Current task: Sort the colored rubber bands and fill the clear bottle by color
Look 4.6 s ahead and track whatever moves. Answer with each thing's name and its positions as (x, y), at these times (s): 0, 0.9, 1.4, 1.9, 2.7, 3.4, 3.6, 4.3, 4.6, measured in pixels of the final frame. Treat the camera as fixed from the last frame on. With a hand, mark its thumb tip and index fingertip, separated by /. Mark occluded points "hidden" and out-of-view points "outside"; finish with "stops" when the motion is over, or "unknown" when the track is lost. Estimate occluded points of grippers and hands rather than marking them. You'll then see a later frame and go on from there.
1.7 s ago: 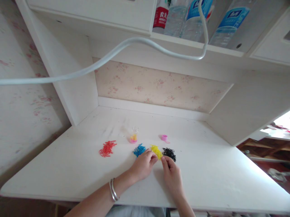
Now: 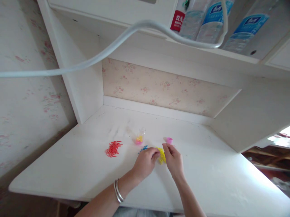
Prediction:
yellow rubber band: hidden (164, 159) (165, 158) (146, 131) hidden hidden hidden hidden hidden
left hand: (159, 154)/(161, 155) (143, 125)/(143, 126) (141, 125)/(142, 127) (141, 137)/(142, 140) (147, 147)/(147, 150) (157, 156)/(157, 157) (158, 155)/(158, 156) (158, 151)/(161, 152) (155, 144)/(156, 145)
right hand: (164, 145)/(161, 146) (167, 161)/(163, 160) (168, 159)/(164, 159) (150, 130)/(147, 131) (155, 138)/(151, 140) (170, 162)/(166, 163) stops

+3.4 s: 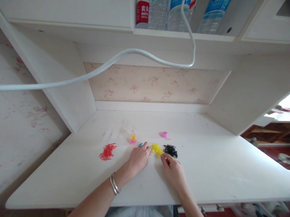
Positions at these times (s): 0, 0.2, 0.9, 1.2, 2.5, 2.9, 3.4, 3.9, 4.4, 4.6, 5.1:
yellow rubber band: hidden (158, 156) (157, 156) (158, 155) (147, 139) (132, 126) hidden hidden hidden hidden hidden
yellow rubber band: hidden hidden hidden hidden hidden hidden hidden (162, 157) (163, 153) (165, 152) (169, 150)
left hand: (150, 152)/(151, 154) (151, 151)/(152, 152) (149, 147)/(152, 148) (144, 141)/(146, 142) (131, 132)/(133, 130) (137, 143)/(140, 146) (144, 148)/(146, 151) (158, 158)/(157, 159) (149, 145)/(150, 147) (137, 133)/(138, 133) (130, 128)/(132, 128)
right hand: (163, 156)/(160, 158) (161, 158)/(159, 157) (160, 158)/(158, 159) (162, 157)/(159, 157) (150, 140)/(149, 142) (135, 125)/(134, 127) (148, 129)/(146, 132) (163, 158)/(162, 156) (166, 155)/(163, 155) (168, 154)/(165, 154) (172, 150)/(169, 151)

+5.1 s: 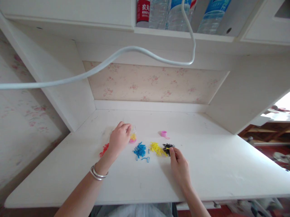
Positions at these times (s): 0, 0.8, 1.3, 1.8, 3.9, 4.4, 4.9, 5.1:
yellow rubber band: (168, 149) (130, 127) hidden hidden hidden hidden hidden hidden
left hand: (130, 127)/(131, 127) (134, 151)/(137, 154) (141, 155)/(143, 157) (152, 150)/(152, 151) (130, 124)/(131, 124) stops
right hand: (171, 149)/(169, 150) (134, 125)/(133, 130) (148, 128)/(147, 131) (167, 157)/(164, 155) unknown

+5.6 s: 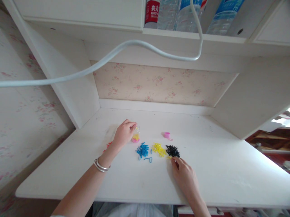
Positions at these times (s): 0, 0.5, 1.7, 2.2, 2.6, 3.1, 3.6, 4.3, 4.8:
yellow rubber band: (169, 158) (151, 138) hidden hidden hidden hidden hidden hidden hidden
yellow rubber band: hidden hidden hidden (168, 157) (170, 154) (140, 128) (136, 126) hidden hidden
yellow rubber band: hidden hidden hidden hidden hidden (164, 163) (164, 163) (164, 160) (155, 141)
left hand: (136, 125)/(137, 126) (132, 135)/(135, 135) (154, 159)/(153, 161) (160, 156)/(161, 158) (160, 155)/(161, 155) (159, 154)/(159, 155) (153, 148)/(155, 151) (134, 123)/(135, 125) (133, 126)/(136, 125)
right hand: (174, 161)/(171, 160) (153, 137)/(151, 138) (170, 158)/(167, 157) (172, 159)/(168, 159) (173, 154)/(170, 154) (144, 126)/(141, 127) (140, 123)/(137, 125) (167, 160)/(164, 163) (156, 138)/(154, 142)

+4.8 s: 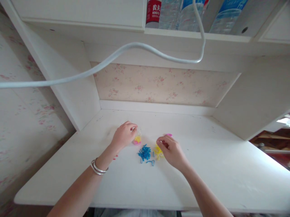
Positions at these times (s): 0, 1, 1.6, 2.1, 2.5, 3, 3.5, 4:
yellow rubber band: hidden (157, 152) (143, 129) (137, 129) hidden hidden hidden hidden
yellow rubber band: hidden hidden hidden hidden hidden hidden (166, 151) (166, 139)
left hand: (135, 128)/(138, 127) (158, 159)/(157, 160) (140, 131)/(140, 132) (135, 128)/(137, 129) (142, 146)/(142, 147) (164, 158)/(161, 158) (163, 155)/(163, 157) (148, 136)/(149, 137)
right hand: (159, 141)/(157, 144) (165, 146)/(163, 148) (169, 153)/(168, 156) (156, 131)/(154, 134) (142, 127)/(141, 130) (169, 153)/(168, 155) (169, 154)/(169, 157) (170, 141)/(167, 144)

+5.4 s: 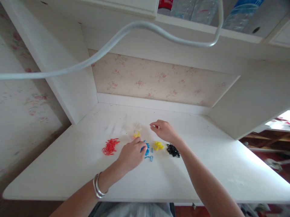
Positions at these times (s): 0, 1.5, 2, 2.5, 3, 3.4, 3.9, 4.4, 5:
yellow rubber band: hidden (157, 144) (159, 143) (155, 139) (139, 123) hidden hidden hidden hidden
left hand: (146, 147)/(146, 149) (154, 149)/(155, 149) (157, 143)/(158, 146) (155, 135)/(155, 138) (139, 119)/(139, 121) (138, 122)/(138, 123) (131, 132)/(132, 133) (156, 154)/(155, 154) (154, 141)/(154, 143)
right hand: (153, 126)/(150, 126) (143, 121)/(141, 122) (157, 125)/(154, 127) (170, 153)/(167, 156) (169, 144)/(166, 146) (152, 127)/(149, 128) (143, 123)/(141, 124) (164, 145)/(159, 140) (163, 143)/(161, 145)

